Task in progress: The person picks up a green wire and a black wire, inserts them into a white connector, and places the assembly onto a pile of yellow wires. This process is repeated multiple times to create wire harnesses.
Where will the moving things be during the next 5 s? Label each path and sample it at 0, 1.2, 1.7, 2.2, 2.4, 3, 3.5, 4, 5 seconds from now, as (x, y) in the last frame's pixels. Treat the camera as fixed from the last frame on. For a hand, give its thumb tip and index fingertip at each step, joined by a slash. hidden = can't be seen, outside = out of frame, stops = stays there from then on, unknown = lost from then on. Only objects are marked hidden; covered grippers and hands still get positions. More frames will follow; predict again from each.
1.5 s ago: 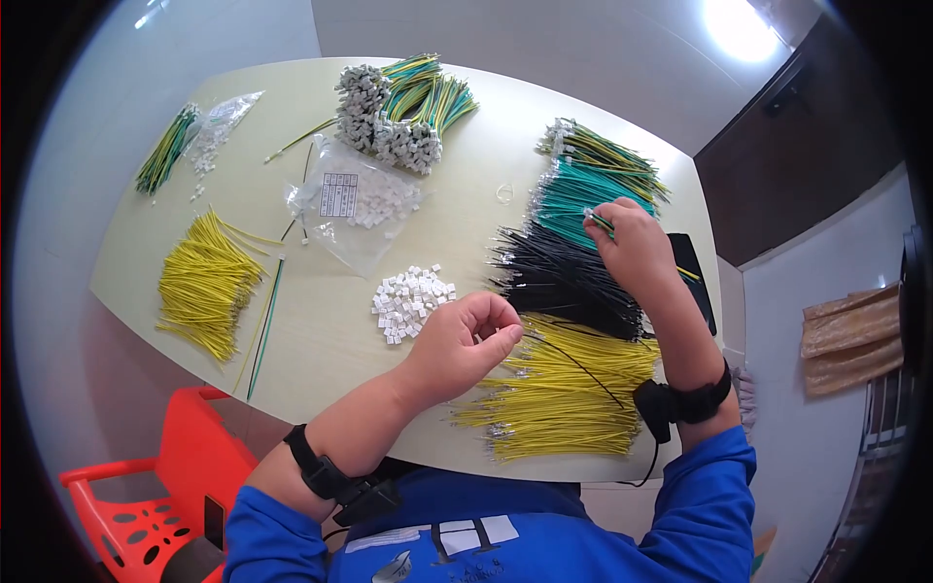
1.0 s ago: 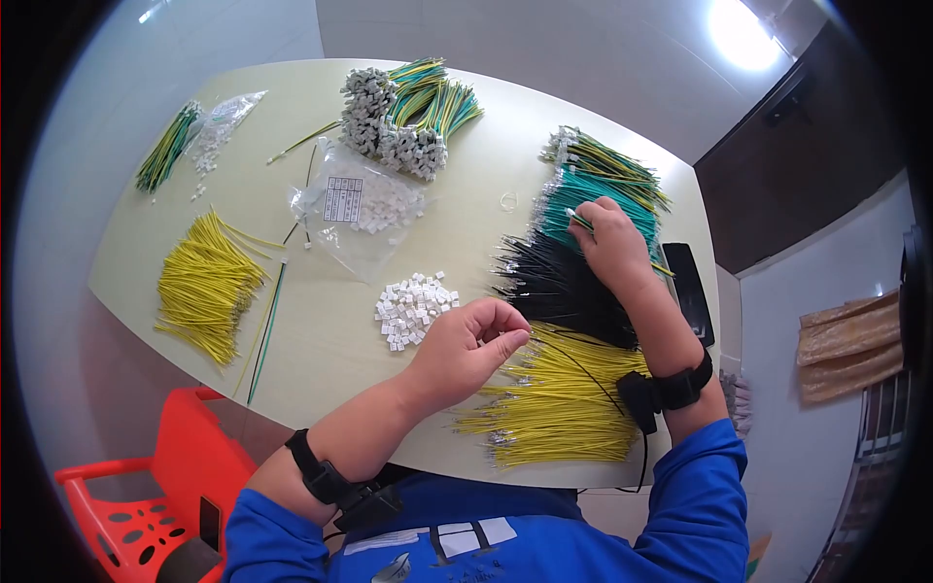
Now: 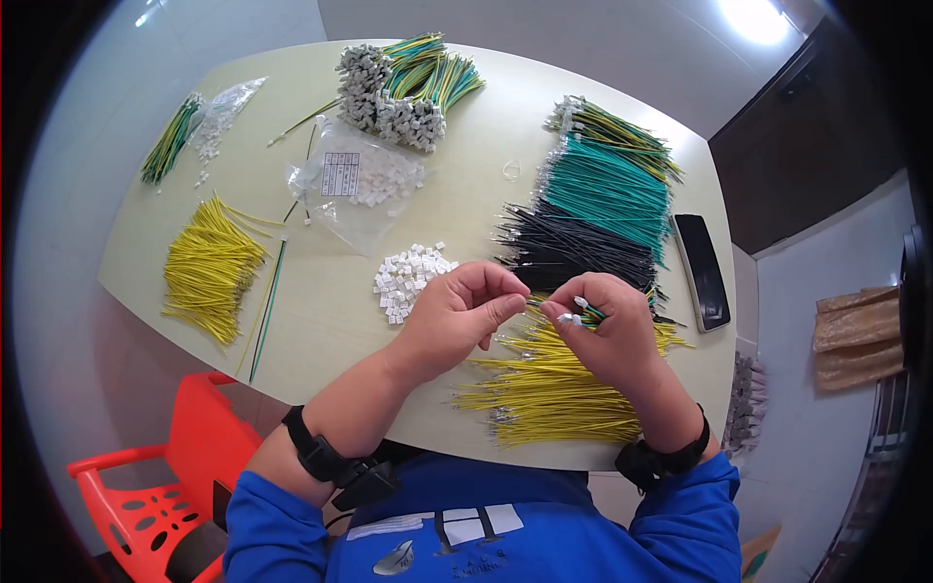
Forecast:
bunch of wire harnesses with white connectors: (590, 316) (588, 316) (583, 319) (582, 329) (583, 328) (566, 340) (577, 321) stops
small white connector: (528, 299) (527, 304) (530, 311) (529, 316) (530, 319) (526, 317) stops
green wire: (544, 302) (538, 305) (537, 312) (536, 318) (537, 322) (534, 317) stops
left hand: (520, 301)/(525, 293) (521, 309)/(523, 301) (521, 315)/(523, 307) (524, 322)/(520, 318) (525, 326)/(521, 322) (522, 324)/(518, 318) stops
right hand: (554, 312)/(559, 308) (550, 315)/(557, 308) (553, 324)/(553, 312) (548, 326)/(554, 320) (550, 327)/(558, 321) (546, 335)/(547, 328) (542, 321)/(549, 313) (539, 325)/(549, 320) (541, 317)/(549, 314)

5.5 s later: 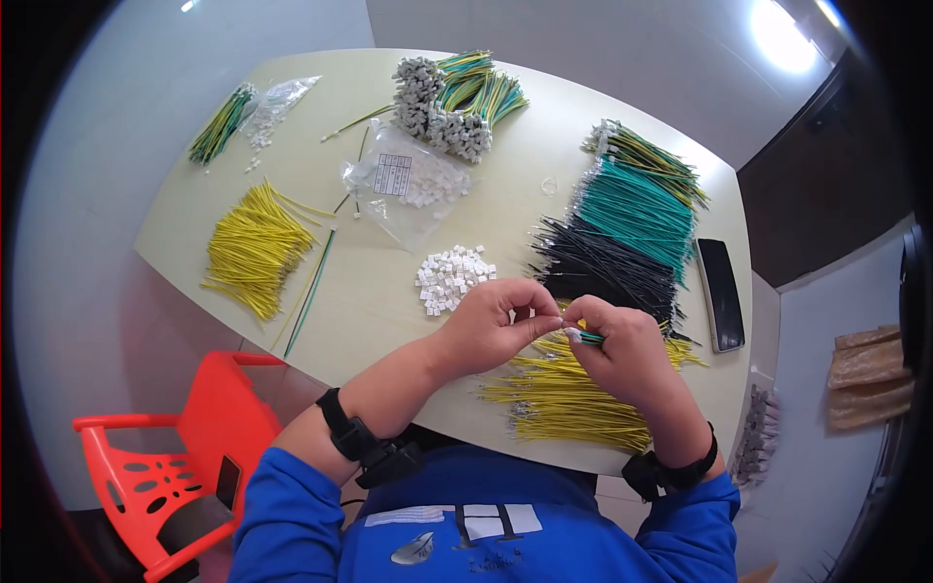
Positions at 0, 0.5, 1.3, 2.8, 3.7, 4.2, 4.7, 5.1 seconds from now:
bunch of wire harnesses with white connectors: (589, 337) (669, 335) (623, 328) (606, 330) (616, 331) (623, 335) (610, 338) (613, 336)
left hand: (554, 322)/(553, 317) (483, 286)/(485, 278) (560, 309)/(555, 302) (559, 313)/(563, 300) (555, 320)/(566, 307) stops
right hand: (576, 332)/(573, 324) (652, 328)/(655, 321) (600, 331)/(609, 322) (592, 334)/(600, 325) (597, 327)/(606, 322) (595, 330)/(599, 321) (588, 335)/(592, 326) (588, 333)/(593, 325)

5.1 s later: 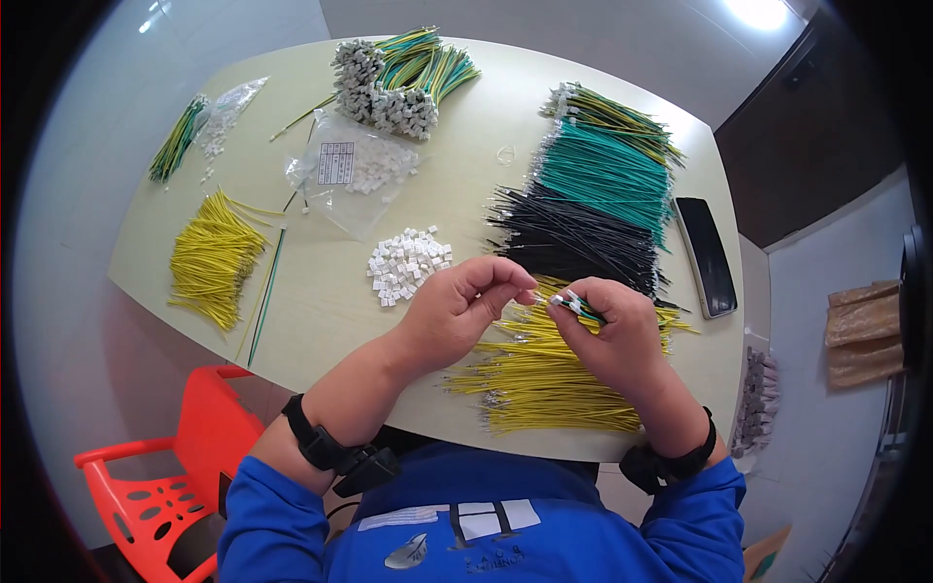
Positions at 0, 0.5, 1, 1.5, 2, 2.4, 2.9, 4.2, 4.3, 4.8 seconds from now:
bunch of wire harnesses with white connectors: (586, 310) (585, 311) (579, 312) (579, 315) (577, 316) (569, 313) (565, 320) (589, 215) (598, 238) (588, 306)
black wire: hidden hidden hidden hidden hidden hidden hidden (549, 201) (548, 225) (549, 295)
left hand: (516, 291)/(529, 284) (517, 296)/(520, 290) (520, 302)/(521, 292) (517, 310)/(517, 301) (522, 312)/(522, 303) (522, 313)/(519, 306) (524, 314)/(520, 308) (525, 305)/(518, 302) (520, 298)/(517, 295) (520, 298)/(517, 294)
right hand: (556, 310)/(562, 301) (557, 310)/(566, 305) (551, 312)/(563, 306) (551, 315)/(563, 311) (549, 316)/(563, 313) (545, 318)/(555, 310) (545, 319)/(550, 315) (575, 210)/(571, 199) (582, 233)/(577, 223) (574, 308)/(563, 295)

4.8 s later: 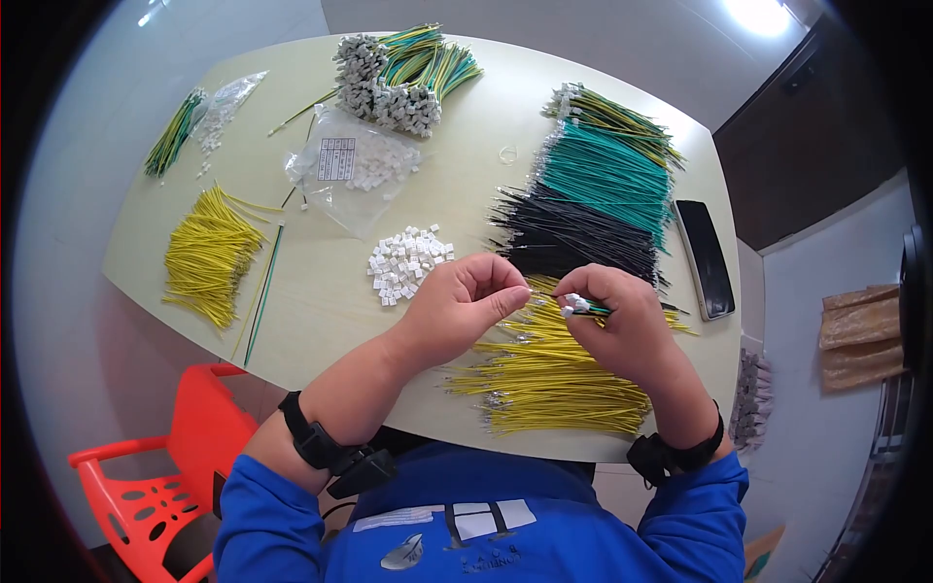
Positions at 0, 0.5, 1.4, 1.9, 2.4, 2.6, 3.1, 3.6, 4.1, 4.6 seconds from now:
bunch of wire harnesses with white connectors: (592, 308) (593, 305) (585, 314) (584, 307) (578, 315) (574, 318) (571, 316) (595, 201) (576, 195) (608, 271)
black wire: (553, 296) (553, 294) (545, 300) (541, 301) (540, 300) (537, 303) (537, 301) (594, 314) (594, 314) (572, 294)
right hand: (578, 309)/(567, 296) (571, 307)/(569, 296) (559, 315)/(563, 306) (556, 309)/(558, 302) (549, 309)/(556, 303) (547, 308)/(554, 306) (550, 312)/(550, 301) (584, 206)/(588, 195) (572, 200)/(575, 187) (584, 264)/(584, 255)

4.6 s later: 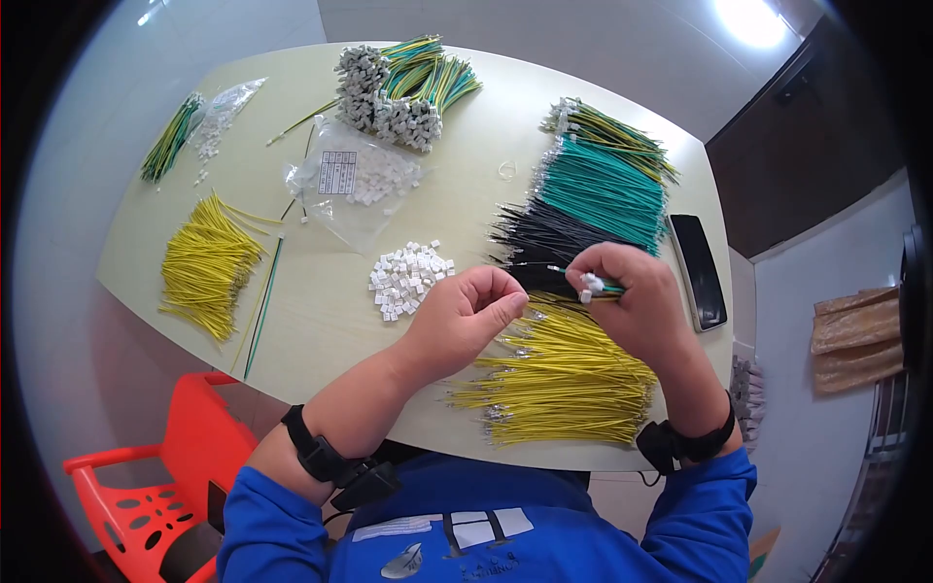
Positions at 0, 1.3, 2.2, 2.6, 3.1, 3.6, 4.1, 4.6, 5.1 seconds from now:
bunch of wire harnesses with white connectors: (606, 289) (579, 323) (567, 332) (565, 329) (566, 325) (679, 291) (597, 323) (591, 322) (599, 318)
small white connector: (526, 296) (528, 310) (528, 313) (529, 318) (528, 303) hidden hidden hidden hidden
black wire: (571, 310) (538, 316) hidden hidden (538, 311) hidden hidden hidden hidden
green wire: (560, 270) (537, 313) (535, 314) (536, 320) (540, 310) hidden hidden hidden hidden
left hand: (523, 300)/(521, 301) (524, 315)/(521, 314) (522, 321)/(517, 319) (524, 323)/(518, 321) (524, 311)/(523, 308) (446, 246)/(439, 247) (472, 296)/(462, 289) (476, 301)/(468, 292) (459, 280)/(454, 272)
right hand: (584, 282)/(584, 273) (554, 320)/(557, 314) (546, 323)/(548, 320) (557, 331)/(548, 320) (558, 324)/(547, 310) (653, 287)/(648, 287) (578, 328)/(583, 317) (575, 327)/(578, 317) (583, 321)/(575, 304)

